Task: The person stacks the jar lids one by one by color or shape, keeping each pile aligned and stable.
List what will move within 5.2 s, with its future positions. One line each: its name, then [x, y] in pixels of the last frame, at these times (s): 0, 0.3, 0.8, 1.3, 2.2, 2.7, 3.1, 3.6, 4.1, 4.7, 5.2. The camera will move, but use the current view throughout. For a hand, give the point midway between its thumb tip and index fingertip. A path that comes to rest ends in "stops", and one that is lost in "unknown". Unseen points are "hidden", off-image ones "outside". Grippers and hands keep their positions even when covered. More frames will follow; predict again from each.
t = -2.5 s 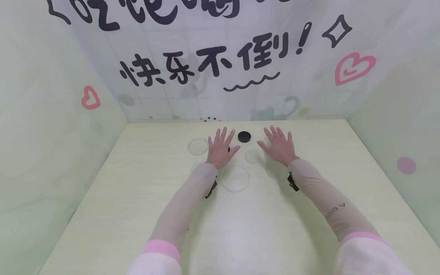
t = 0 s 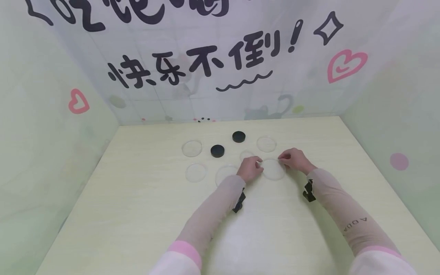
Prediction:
large clear round lid: [273, 170] [273, 169] [272, 169] [270, 168] [253, 165] [234, 169] [230, 173] [230, 176] stops
left hand: [264, 165] [263, 165] [262, 166] [260, 164] [242, 160] [225, 164] [220, 169] stops
right hand: [282, 160] [282, 161] [281, 161] [280, 160] [263, 157] [246, 162] [242, 167] [242, 171] stops

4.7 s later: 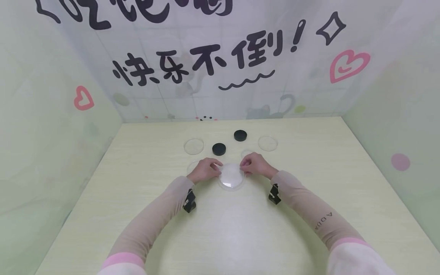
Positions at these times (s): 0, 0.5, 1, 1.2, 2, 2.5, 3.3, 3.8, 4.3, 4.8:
left hand: [222, 170] [222, 169] [218, 161] [214, 157] [190, 144] [185, 143] [185, 147] [182, 150] stops
right hand: [242, 169] [241, 168] [238, 161] [233, 158] [209, 144] [203, 141] [200, 142] [200, 147] stops

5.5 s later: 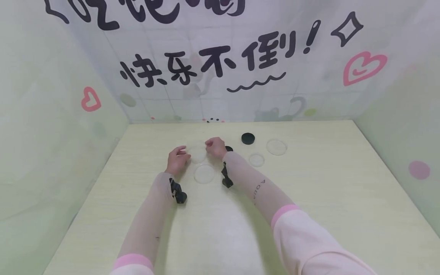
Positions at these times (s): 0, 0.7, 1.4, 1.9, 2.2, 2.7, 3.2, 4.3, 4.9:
clear round lid: [197, 151] [203, 142] [224, 146] [237, 159] [239, 168] [239, 178] stops
left hand: [187, 151] [193, 141] [213, 146] [227, 158] [229, 165] [230, 173] stops
right hand: [206, 147] [213, 137] [234, 140] [249, 153] [250, 162] [251, 171] stops

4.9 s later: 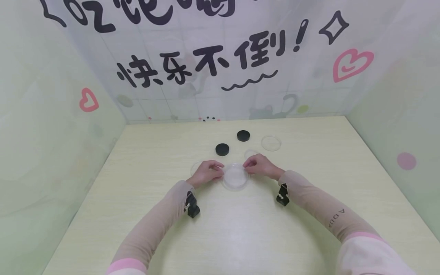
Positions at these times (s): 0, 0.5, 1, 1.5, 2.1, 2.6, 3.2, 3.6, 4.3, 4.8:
clear round lid: [196, 168] [196, 168] [196, 168] [196, 168] [196, 168] [199, 170] [199, 170] [199, 171] [201, 165] [214, 162]
left hand: [224, 171] [222, 165] [210, 156] [195, 157] [192, 162] [192, 166] [192, 167] [192, 167] [194, 159] [206, 157]
right hand: [246, 169] [245, 167] [233, 161] [215, 159] [207, 160] [207, 163] [207, 164] [207, 164] [210, 157] [221, 155]

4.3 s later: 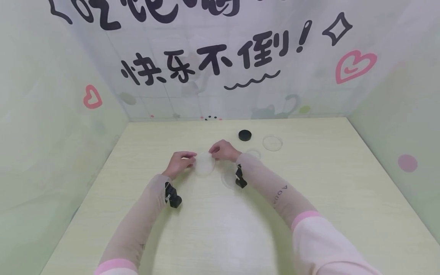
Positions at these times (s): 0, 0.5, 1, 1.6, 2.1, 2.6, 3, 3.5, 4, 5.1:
clear round lid: [203, 163] [216, 160] [228, 163] [236, 170] [236, 172] [236, 172] [235, 173] [236, 173] [236, 173] hidden
left hand: [196, 158] [208, 156] [220, 158] [229, 165] [229, 166] [229, 167] [229, 168] [230, 164] [241, 154] [268, 140]
right hand: [211, 155] [223, 153] [236, 156] [245, 164] [245, 164] [244, 166] [243, 167] [246, 163] [259, 149] [280, 134]

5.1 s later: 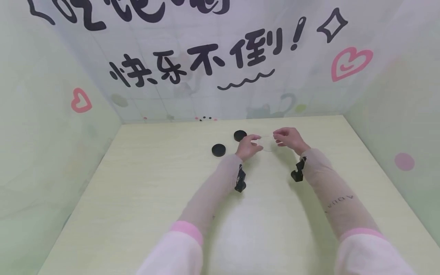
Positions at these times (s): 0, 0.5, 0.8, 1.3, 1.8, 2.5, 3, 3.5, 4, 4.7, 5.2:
clear round lid: [267, 143] [267, 143] [267, 143] [268, 143] [270, 148] [275, 153] [278, 157] [278, 161] stops
left hand: [263, 142] [265, 140] [265, 139] [268, 141] [268, 144] [270, 150] [271, 156] stops
right hand: [276, 135] [280, 135] [279, 138] [278, 140] [281, 145] [285, 149] [287, 153] stops

